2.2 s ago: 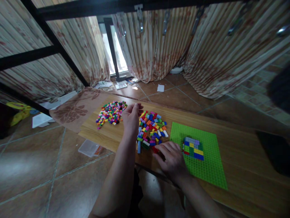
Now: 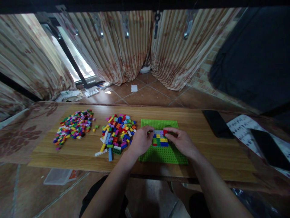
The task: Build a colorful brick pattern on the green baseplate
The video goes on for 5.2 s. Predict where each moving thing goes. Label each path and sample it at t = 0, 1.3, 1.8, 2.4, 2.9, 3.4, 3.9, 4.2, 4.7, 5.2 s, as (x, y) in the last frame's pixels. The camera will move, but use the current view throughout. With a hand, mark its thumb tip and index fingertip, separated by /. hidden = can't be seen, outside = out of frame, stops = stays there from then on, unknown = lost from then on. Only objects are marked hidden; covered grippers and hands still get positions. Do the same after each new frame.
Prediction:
left hand: (152, 134)/(155, 131) (152, 135)/(155, 132) (151, 135)/(155, 132) (148, 131)/(153, 130) (141, 120)/(145, 127) (140, 121)/(144, 126) (140, 121)/(144, 127) (140, 121)/(145, 127) (141, 121)/(144, 126) (130, 117)/(134, 122)
right hand: (165, 134)/(163, 131) (167, 133)/(164, 128) (170, 127)/(167, 129) (169, 126)/(167, 126) (153, 139)/(151, 137) (138, 152)/(134, 155) (135, 154)/(132, 160) (135, 154)/(133, 161) (135, 155)/(133, 161) (124, 159)/(120, 156)

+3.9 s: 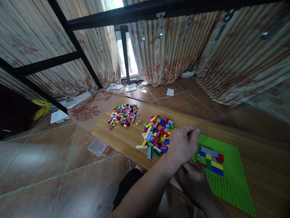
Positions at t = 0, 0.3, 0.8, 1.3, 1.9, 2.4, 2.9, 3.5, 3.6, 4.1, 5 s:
dark green rectangular brick: (156, 153) (156, 153) (156, 153) hidden hidden (176, 150) (210, 149) (225, 152) (234, 152) (233, 166) (219, 164)
left hand: (199, 130)/(200, 139) (199, 130)/(201, 139) (200, 131)/(201, 138) (188, 123)/(190, 129) (178, 118)/(178, 125) (181, 120)/(181, 126) (208, 147)/(210, 146) (228, 153)/(223, 147) (226, 152)/(221, 146) (207, 146)/(208, 143) (215, 166)/(222, 154)
right hand: (179, 163)/(174, 167) (180, 163)/(175, 168) (178, 164)/(173, 168) (165, 162)/(160, 157) (159, 155)/(156, 156) (179, 155)/(174, 151) (212, 153)/(212, 144) (225, 157)/(223, 147) (235, 157)/(234, 148) (233, 165)/(229, 161) (222, 159)/(220, 153)

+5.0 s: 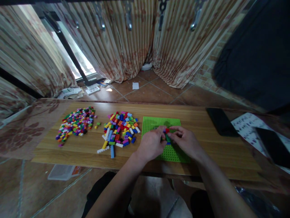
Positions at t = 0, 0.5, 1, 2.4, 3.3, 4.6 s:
left hand: (164, 142)/(168, 130) (165, 142)/(168, 128) (163, 139)/(168, 129) (102, 109)/(103, 107) (85, 110)/(85, 110) (86, 109)/(86, 109)
right hand: (168, 133)/(168, 130) (169, 135)/(168, 131) (167, 136)/(168, 132) (134, 148)/(129, 149) (115, 159)/(114, 158) (124, 141)/(121, 141)

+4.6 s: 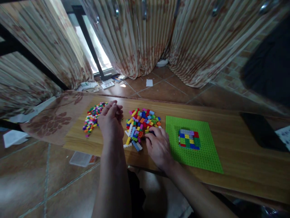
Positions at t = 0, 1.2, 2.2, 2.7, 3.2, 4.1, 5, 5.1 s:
small dark green brick: (147, 134) (201, 136) (200, 147) (200, 145) (199, 144) stops
left hand: (118, 103)/(117, 103) (169, 119)/(170, 118) (196, 145)/(189, 128) (195, 145)/(187, 128) (195, 144)/(189, 128) (156, 116)/(155, 112) (142, 127)/(144, 122) (142, 127)/(144, 123)
right hand: (148, 138)/(144, 138) (201, 139)/(200, 137) (203, 148)/(200, 149) (204, 146)/(200, 144) (201, 146)/(200, 143) (191, 143)/(190, 129) (195, 136)/(193, 128) (195, 136)/(193, 129)

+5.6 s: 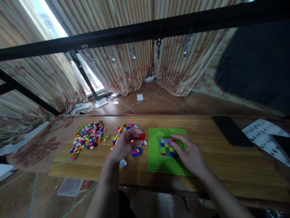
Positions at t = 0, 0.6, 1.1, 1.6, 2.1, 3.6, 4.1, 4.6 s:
red square brick: (142, 137) (160, 143) (166, 144) (171, 145) (170, 145) hidden hidden hidden
left hand: (145, 142)/(142, 138) (161, 149)/(161, 145) (165, 149)/(167, 144) (156, 140)/(158, 135) (163, 143)/(162, 136) (165, 145)/(164, 136) (163, 145)/(165, 136) (162, 145)/(164, 137)
right hand: (172, 142)/(170, 137) (178, 139)/(175, 137) (168, 148)/(166, 141) (172, 148)/(170, 144) (173, 148)/(171, 143) (171, 143)/(171, 140) stops

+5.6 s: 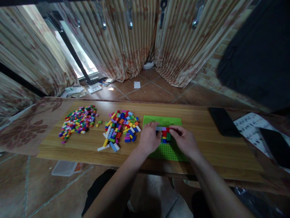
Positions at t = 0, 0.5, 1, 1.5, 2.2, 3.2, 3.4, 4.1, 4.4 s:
left hand: (160, 132)/(159, 125) (153, 126)/(153, 119) (123, 117)/(125, 114) (115, 129)/(120, 126) (121, 126)/(122, 124) (157, 132)/(159, 131) (159, 133)/(161, 132) (154, 134)/(156, 129) (154, 134)/(155, 134)
right hand: (170, 130)/(168, 128) (175, 126)/(172, 126) (181, 123)/(178, 123) (177, 124)/(175, 124) (176, 125)/(174, 125) (174, 125)/(171, 126) (172, 127)/(168, 128) (168, 130)/(165, 128) (162, 135)/(159, 132)

